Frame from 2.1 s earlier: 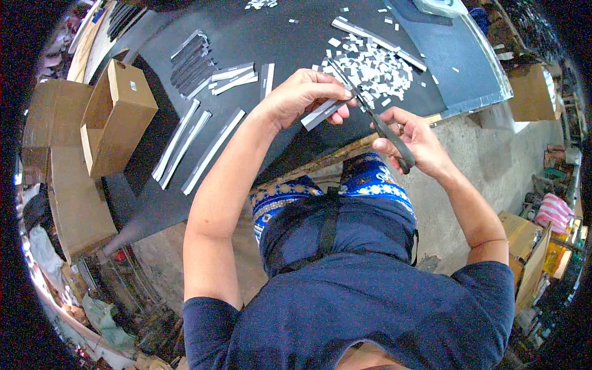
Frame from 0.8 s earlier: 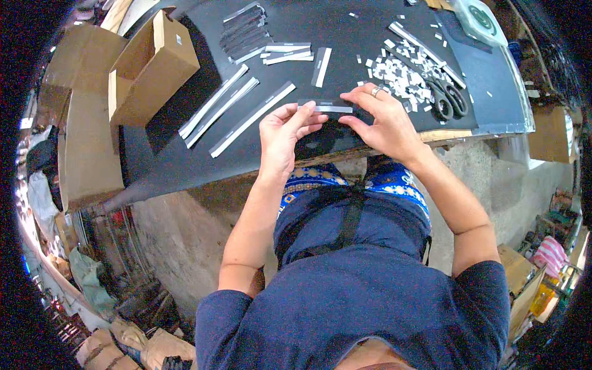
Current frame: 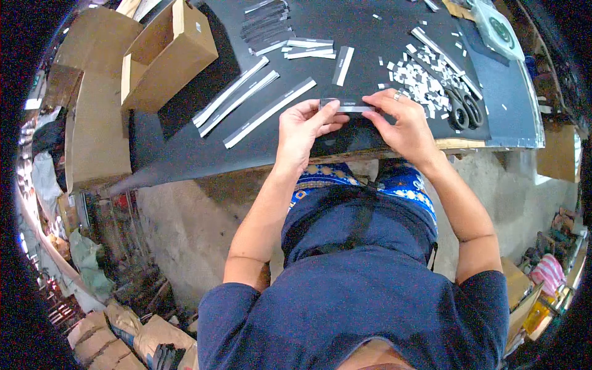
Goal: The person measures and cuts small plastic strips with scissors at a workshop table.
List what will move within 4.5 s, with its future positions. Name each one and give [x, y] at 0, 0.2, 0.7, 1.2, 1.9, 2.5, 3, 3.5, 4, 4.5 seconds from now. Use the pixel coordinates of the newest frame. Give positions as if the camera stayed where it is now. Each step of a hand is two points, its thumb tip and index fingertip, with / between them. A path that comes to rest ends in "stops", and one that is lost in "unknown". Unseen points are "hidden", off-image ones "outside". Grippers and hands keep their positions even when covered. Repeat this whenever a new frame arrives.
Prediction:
short black-and-white plastic strip: [348, 106] [347, 110] [377, 96] [394, 101] [388, 112] [407, 105] stops
short black-and-white plastic strip: hidden [330, 116] [328, 131] [344, 55] [346, 61] stops
long black-and-white plastic strip: [268, 112] [268, 112] [268, 112] [268, 112] [273, 108] [276, 108] [278, 112] [301, 117] stops
left hand: [334, 103]/[336, 104] [326, 96]/[334, 103] [323, 111]/[324, 106] [339, 62]/[334, 53] [278, 106]/[267, 96] [283, 108]/[273, 95] [282, 111]/[272, 102] [305, 118]/[303, 113] stops
right hand: [370, 113]/[368, 101] [371, 114]/[369, 102] [394, 110]/[396, 97] [408, 117]/[413, 105] [405, 121]/[408, 107] [354, 118]/[353, 97] [348, 129]/[343, 112] [374, 126]/[371, 97] [346, 130]/[356, 83] [344, 132]/[353, 85]

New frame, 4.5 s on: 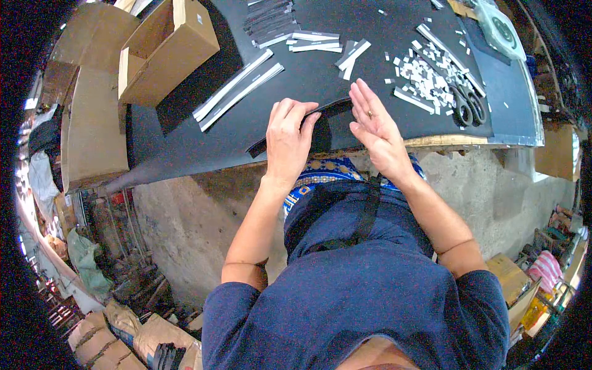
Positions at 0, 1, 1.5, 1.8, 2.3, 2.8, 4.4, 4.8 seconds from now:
short black-and-white plastic strip: [413, 100] [413, 100] [413, 100] [413, 100] [413, 100] [412, 99] [342, 105] [342, 104]
long black-and-white plastic strip: [305, 114] [300, 116] [301, 115] [288, 122] [315, 111] [322, 108] [314, 115] [313, 114]
left hand: [315, 115]/[313, 107] [312, 114]/[313, 109] [312, 115]/[312, 110] [312, 116]/[313, 109] [321, 112]/[324, 103] [324, 110]/[326, 103] unknown
right hand: [352, 127]/[361, 80] [353, 109]/[355, 68] [343, 108]/[335, 69] [343, 102]/[331, 79] [361, 99]/[351, 79] [423, 107]/[428, 99] [353, 106]/[354, 101] [351, 106]/[356, 102]

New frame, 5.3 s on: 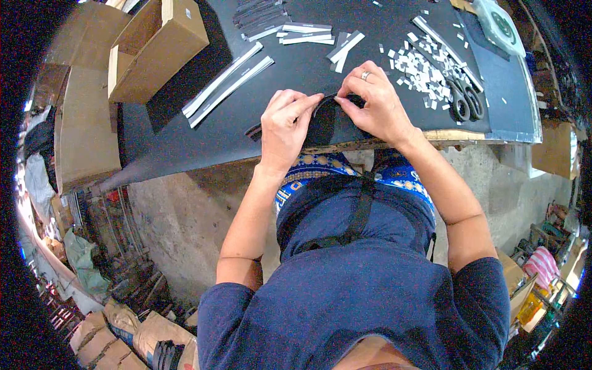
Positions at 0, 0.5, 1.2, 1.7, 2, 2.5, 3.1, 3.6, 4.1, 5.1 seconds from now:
black scissors: [457, 90] [457, 90] [457, 90] [457, 90] [457, 90] [457, 90] [457, 90] [457, 90] [458, 83] [435, 124]
short black-and-white plastic strip: [333, 97] [333, 97] [333, 96] [330, 97] [331, 96] [343, 99] [371, 90] [387, 86] [385, 83] [386, 90]
long black-and-white plastic strip: [302, 110] [302, 112] [303, 109] [304, 109] [303, 108] [322, 111] [345, 104] [358, 107] stops
left hand: [314, 104]/[319, 95] [311, 108]/[319, 96] [317, 107]/[320, 96] [316, 106]/[320, 97] [316, 106]/[320, 97] [329, 105]/[332, 94] [364, 95]/[363, 94] [381, 85]/[383, 91] [378, 80]/[381, 88] unknown
right hand: [345, 100]/[347, 95] [343, 100]/[347, 96] [344, 99]/[347, 96] [336, 102]/[325, 82] [338, 99]/[324, 79] [353, 96]/[346, 71] [407, 85]/[406, 75] [473, 100]/[475, 82] [469, 107]/[469, 79] [432, 141]/[425, 125]

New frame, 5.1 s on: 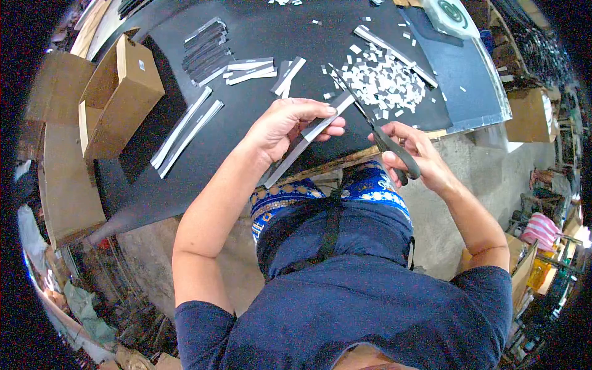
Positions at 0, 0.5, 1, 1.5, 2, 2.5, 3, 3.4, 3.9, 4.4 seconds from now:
black scissors: [382, 139] [380, 137] [383, 138] [387, 137] [391, 100] hidden hidden hidden [391, 101] [392, 94]
short black-and-white plastic strip: [330, 113] [331, 117] [332, 118] [332, 116] [324, 102] [336, 103] [333, 100] [328, 105] [327, 91] [328, 94]
long black-and-white plastic strip: [305, 138] [307, 139] [308, 139] [308, 137] [306, 127] [316, 131] [318, 128] [317, 133] [314, 127] [311, 130]
right hand: [379, 157]/[374, 140] [378, 155]/[373, 138] [378, 155]/[376, 139] [382, 154]/[377, 134] [400, 107]/[404, 99] [345, 89]/[344, 63] [341, 81]/[340, 52] [337, 81]/[334, 53] [403, 110]/[404, 88] [414, 112]/[409, 89]

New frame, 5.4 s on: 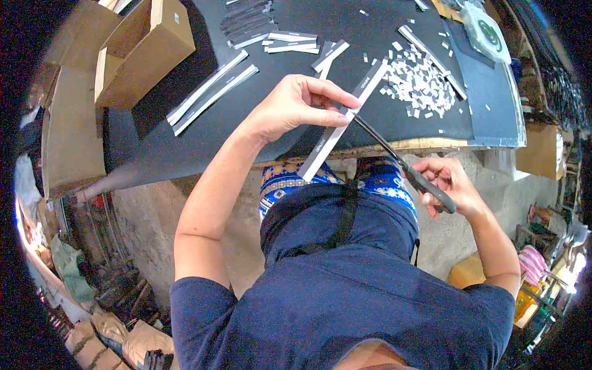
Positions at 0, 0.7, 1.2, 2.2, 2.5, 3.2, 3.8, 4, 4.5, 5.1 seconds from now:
black scissors: [407, 168] [408, 163] [407, 162] [381, 158] [379, 159] [374, 157] [438, 113] [444, 99] [439, 110] [439, 110]
short black-and-white plastic strip: [369, 83] [375, 89] [373, 90] [353, 98] [358, 101] [360, 99] [353, 100] stops
long black-and-white plastic strip: [344, 119] [348, 123] [345, 123] [327, 123] [331, 124] [314, 136] [297, 120] [292, 95] [302, 99] [285, 101]
left hand: [344, 121]/[354, 104] [349, 127]/[362, 107] [348, 126]/[358, 107] [333, 112]/[335, 122] [337, 115]/[338, 124] [336, 116]/[339, 124] [319, 98]/[319, 106] [305, 94]/[304, 92] [309, 101]/[300, 49] [278, 108]/[281, 96]
right hand: [418, 201]/[410, 173] [418, 194]/[409, 167] [414, 188]/[406, 164] [387, 176]/[381, 169] [378, 173]/[375, 169] [372, 170]/[370, 166] [430, 121]/[443, 103] [449, 108]/[456, 97] [362, 94]/[355, 67] [327, 91]/[316, 65]

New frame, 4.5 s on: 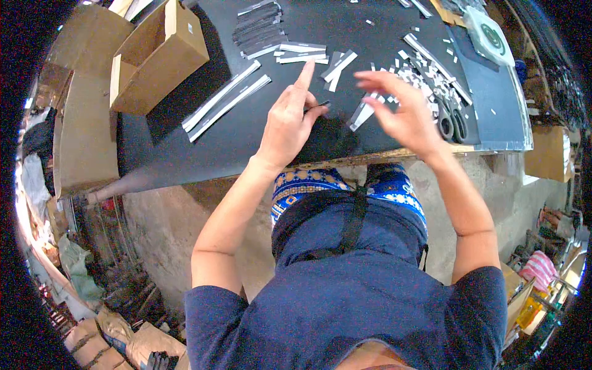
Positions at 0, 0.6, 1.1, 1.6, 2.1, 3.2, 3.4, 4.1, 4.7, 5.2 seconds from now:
short black-and-white plastic strip: [361, 110] [361, 110] [361, 110] [362, 107] [331, 120] [308, 112] [308, 112] [307, 111] [303, 111] [334, 113]
long black-and-white plastic strip: [313, 108] [297, 110] [301, 111] [302, 111] [300, 112] [296, 113] [296, 113] [295, 116] [295, 115] [324, 116]
left hand: [319, 110]/[310, 61] [290, 117]/[293, 105] [289, 119]/[291, 110] [288, 118]/[290, 110] [288, 117]/[290, 110] [289, 118]/[293, 108] [289, 119]/[293, 109] [293, 122]/[294, 109] [288, 120]/[293, 110] [319, 119]/[322, 108]
right hand: [370, 103]/[362, 77] [336, 100]/[326, 75] [360, 89]/[349, 78] [376, 103]/[371, 93] [344, 115]/[344, 108] [316, 112]/[320, 109] [316, 113]/[319, 109] [315, 113]/[320, 109] [309, 113]/[297, 95] [340, 112]/[332, 89]

